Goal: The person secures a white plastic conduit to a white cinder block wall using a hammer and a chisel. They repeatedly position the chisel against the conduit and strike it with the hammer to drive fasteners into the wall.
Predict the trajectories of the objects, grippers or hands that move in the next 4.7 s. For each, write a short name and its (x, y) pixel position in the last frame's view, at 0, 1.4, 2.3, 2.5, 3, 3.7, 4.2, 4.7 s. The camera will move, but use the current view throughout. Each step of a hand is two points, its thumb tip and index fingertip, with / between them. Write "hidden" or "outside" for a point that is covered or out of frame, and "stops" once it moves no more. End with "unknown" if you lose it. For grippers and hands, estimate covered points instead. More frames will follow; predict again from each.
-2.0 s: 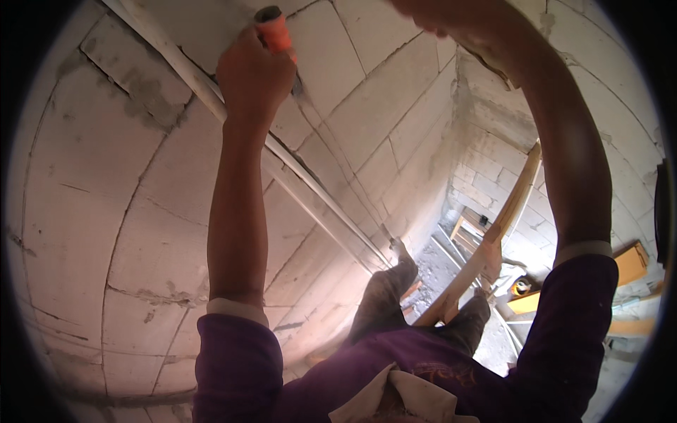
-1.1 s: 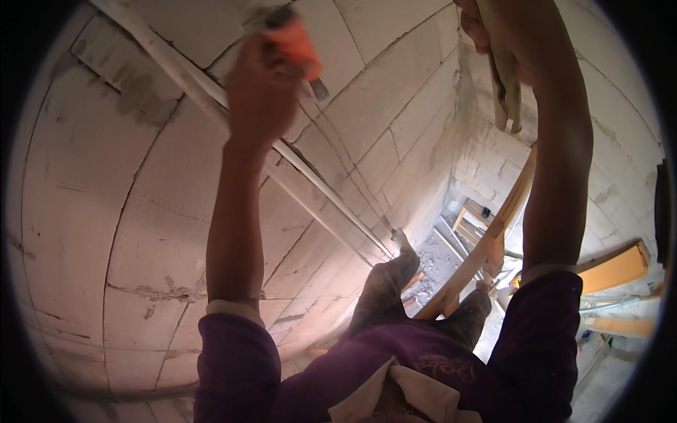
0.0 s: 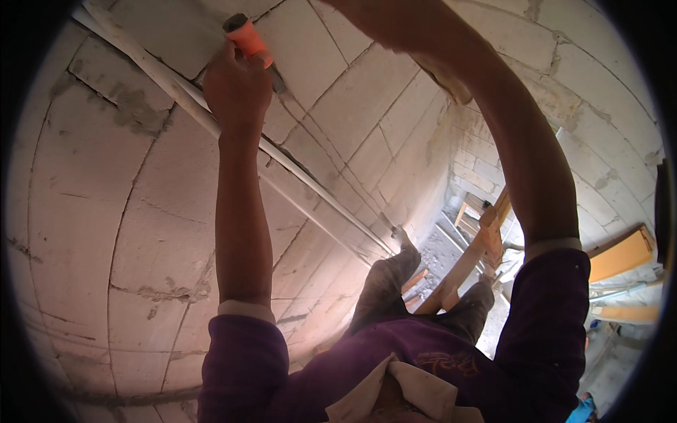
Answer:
claw hammer with pale handle: (423, 58) (360, 24) (346, 12) outside (383, 11) (329, 13) (406, 13) (333, 7)
left hand: (261, 55)/(243, 47) (263, 52)/(244, 53) (266, 55)/(252, 56) (267, 57)/(250, 59) (273, 57)/(254, 60) (269, 60)/(252, 60) (271, 59)/(251, 63) (270, 58)/(248, 58)
right hand: outside/(338, 2) outside outside outside outside outside outside (313, 4)/(352, 21)

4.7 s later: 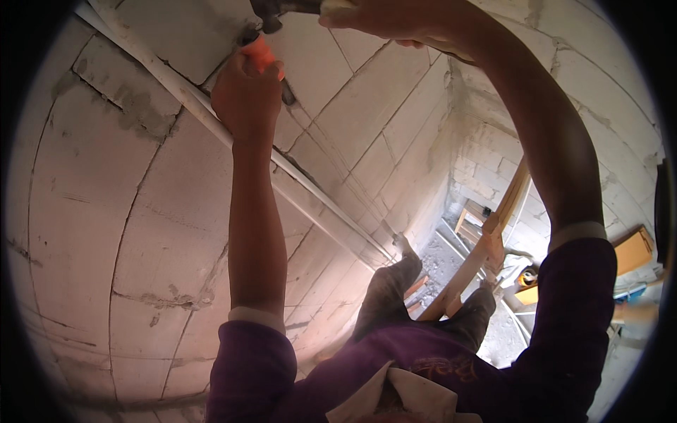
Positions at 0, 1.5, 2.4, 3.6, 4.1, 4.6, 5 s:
orange-handled chisel: (269, 63) (274, 68) (276, 73) (291, 83) (275, 80) (279, 72) (269, 72)
claw hammer with pale handle: (349, 14) (478, 104) (406, 82) (427, 87) (364, 54) (350, 48) (454, 85)
left hand: (280, 63)/(257, 62) (286, 58)/(252, 56) (289, 63)/(258, 53) (308, 81)/(290, 72) (292, 69)/(273, 65) (291, 63)/(271, 62) (282, 71)/(261, 60)
right hand: (330, 10)/(366, 29) (465, 92)/(462, 124) (385, 72)/(401, 106) (408, 60)/(418, 88) (379, 46)/(383, 57) (342, 36)/(366, 54) (407, 18)/(417, 54)

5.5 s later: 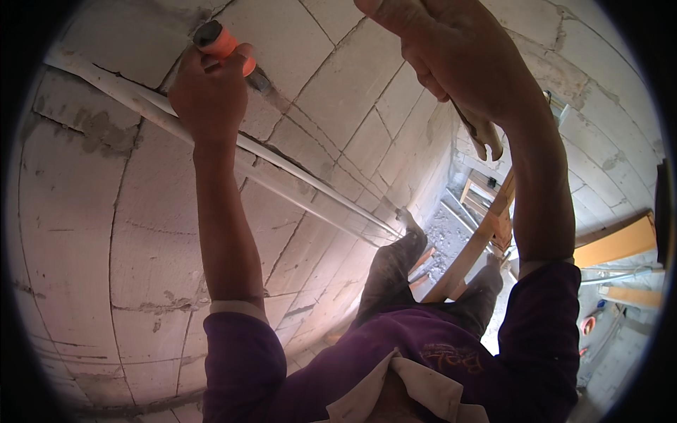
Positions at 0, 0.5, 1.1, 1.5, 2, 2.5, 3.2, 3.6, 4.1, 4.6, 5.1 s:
claw hammer with pale handle: (407, 26) (371, 36) (322, 23) (414, 37) (290, 2) (302, 16) (447, 39) (493, 74) (421, 41) (427, 85) (413, 58)
left hand: (247, 52)/(219, 52) (251, 59)/(226, 54) (256, 50)/(234, 52) (257, 52)/(234, 55) (254, 52)/(234, 58) (261, 54)/(242, 63) (253, 55)/(225, 55) (255, 61)/(228, 59) (248, 59)/(227, 57) (251, 50)/(229, 50) (253, 51)/(232, 56)
right hand: outside/(384, 29) (329, 30)/(381, 70) (291, 6)/(342, 22) outside outside/(328, 3) (270, 1)/(324, 9) unknown

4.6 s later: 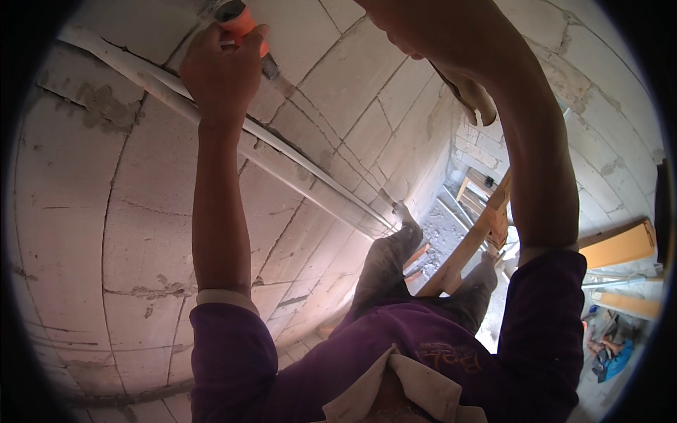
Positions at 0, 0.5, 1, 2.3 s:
claw hammer with pale handle: (439, 66) (425, 43) (429, 19) (498, 123)
right hand: outside outside outside (491, 122)/(480, 146)

